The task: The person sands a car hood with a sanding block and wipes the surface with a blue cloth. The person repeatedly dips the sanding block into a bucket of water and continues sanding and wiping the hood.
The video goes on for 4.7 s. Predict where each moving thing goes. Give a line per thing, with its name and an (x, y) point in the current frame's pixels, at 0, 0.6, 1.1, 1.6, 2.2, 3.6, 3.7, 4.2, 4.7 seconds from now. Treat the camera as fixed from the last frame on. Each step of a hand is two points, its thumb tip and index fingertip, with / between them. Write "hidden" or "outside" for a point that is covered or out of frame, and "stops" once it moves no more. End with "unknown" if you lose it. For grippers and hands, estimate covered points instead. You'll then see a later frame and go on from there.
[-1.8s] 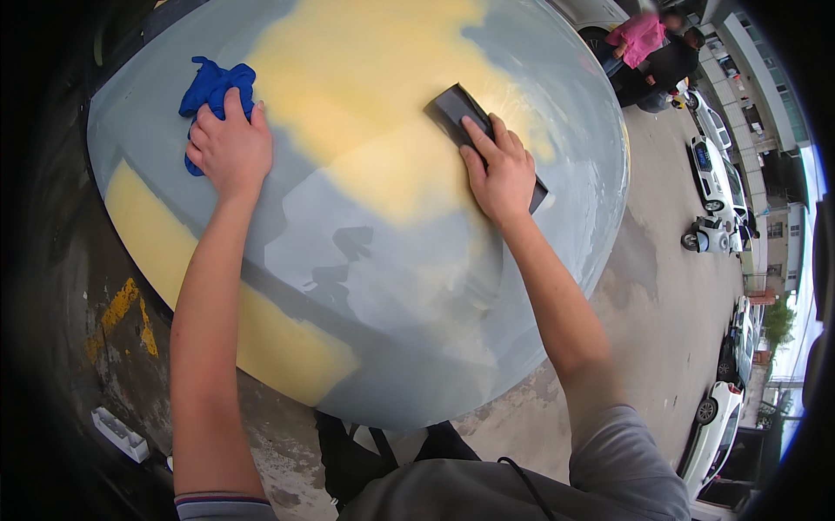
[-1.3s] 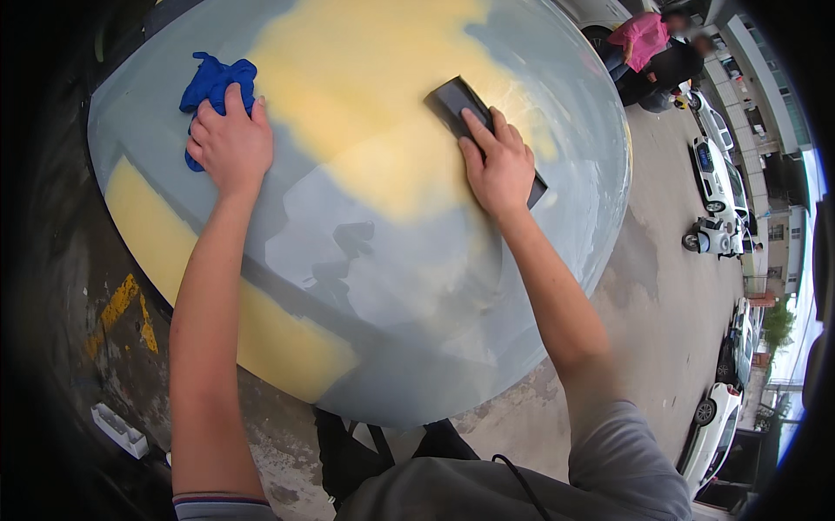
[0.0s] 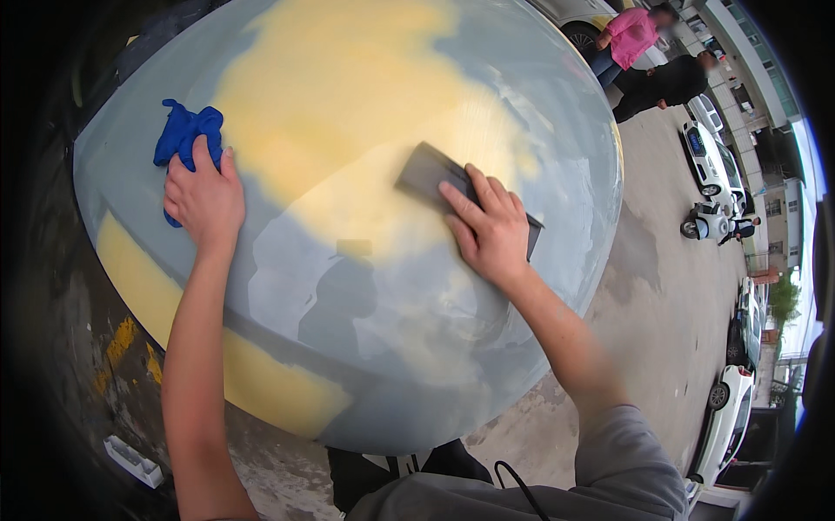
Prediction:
black sanding block: (470, 202) (510, 126) (532, 134) (505, 130) (489, 120) (477, 144) (516, 100) (494, 95) (459, 111)
blue cloth: (187, 146) (204, 133) (205, 133) (203, 133) (205, 135) (192, 148) (223, 132) (207, 137) (199, 139)
left hand: (224, 153)/(199, 137) (241, 140)/(216, 123) (241, 138)/(216, 122) (239, 136)/(214, 119) (241, 140)/(216, 122) (226, 164)/(203, 147) (258, 147)/(235, 129) (245, 148)/(222, 129) (237, 149)/(213, 131)
right hand: (452, 220)/(445, 187) (492, 128)/(493, 100) (520, 139)/(516, 113) (486, 126)/(486, 99) (467, 117)/(469, 91) (452, 152)/(452, 118) (491, 93)/(496, 73) (471, 93)/(472, 69) (437, 118)/(433, 84)

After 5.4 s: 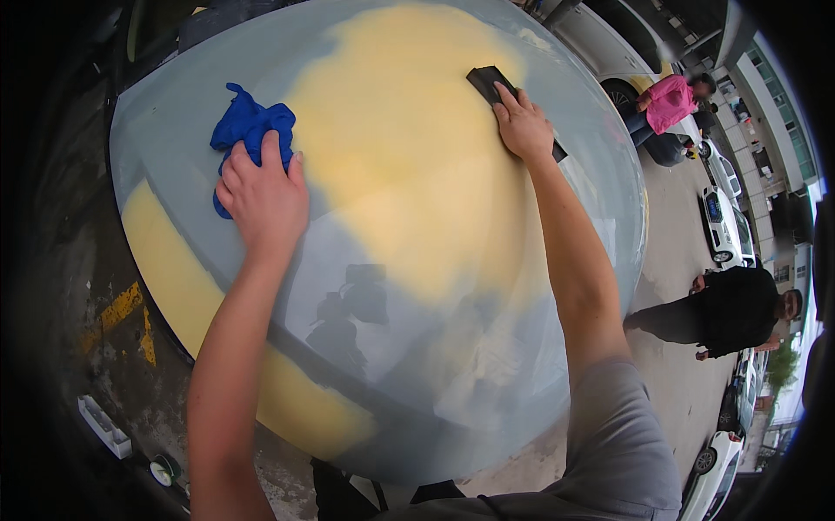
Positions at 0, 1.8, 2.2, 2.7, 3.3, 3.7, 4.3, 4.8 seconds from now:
black sanding block: (517, 115) (456, 288) (502, 152) (500, 135) (472, 208) (547, 399) (527, 400) (544, 394)
blue cloth: (250, 135) (213, 155) (238, 139) (242, 137) (227, 144) (230, 133) (544, 174) (390, 119)
left hand: (288, 160)/(265, 135) (250, 170)/(228, 146) (277, 157)/(255, 133) (277, 158)/(256, 133) (267, 159)/(243, 136) (277, 124)/(238, 111) (546, 193)/(551, 187) (380, 133)/(386, 117)
right hand: (497, 106)/(499, 86) (440, 312)/(427, 280) (484, 151)/(482, 125) (479, 137)/(477, 112) (453, 216)/(447, 183) (566, 395)/(552, 374) (554, 397)/(516, 385) (572, 392)/(537, 381)

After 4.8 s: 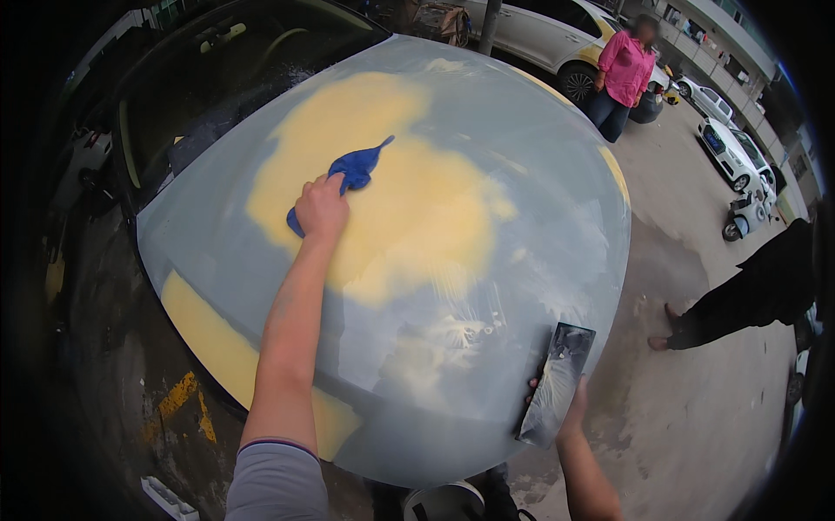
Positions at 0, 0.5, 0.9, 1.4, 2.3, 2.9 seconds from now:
black sanding block: (556, 383) (542, 385) (545, 461) outside (416, 507) outside
blue cloth: (342, 178) (410, 234) (513, 407) (458, 514) (431, 489) (443, 510)
left hand: (337, 191)/(339, 178) (414, 269)/(426, 244) (512, 432)/(528, 418) (457, 517)/(459, 509) (429, 486)/(422, 490) (447, 503)/(444, 494)
right hand: (587, 374)/(546, 371) (572, 374)/(531, 368) (577, 451)/(546, 439) outside (441, 492)/(432, 495) outside

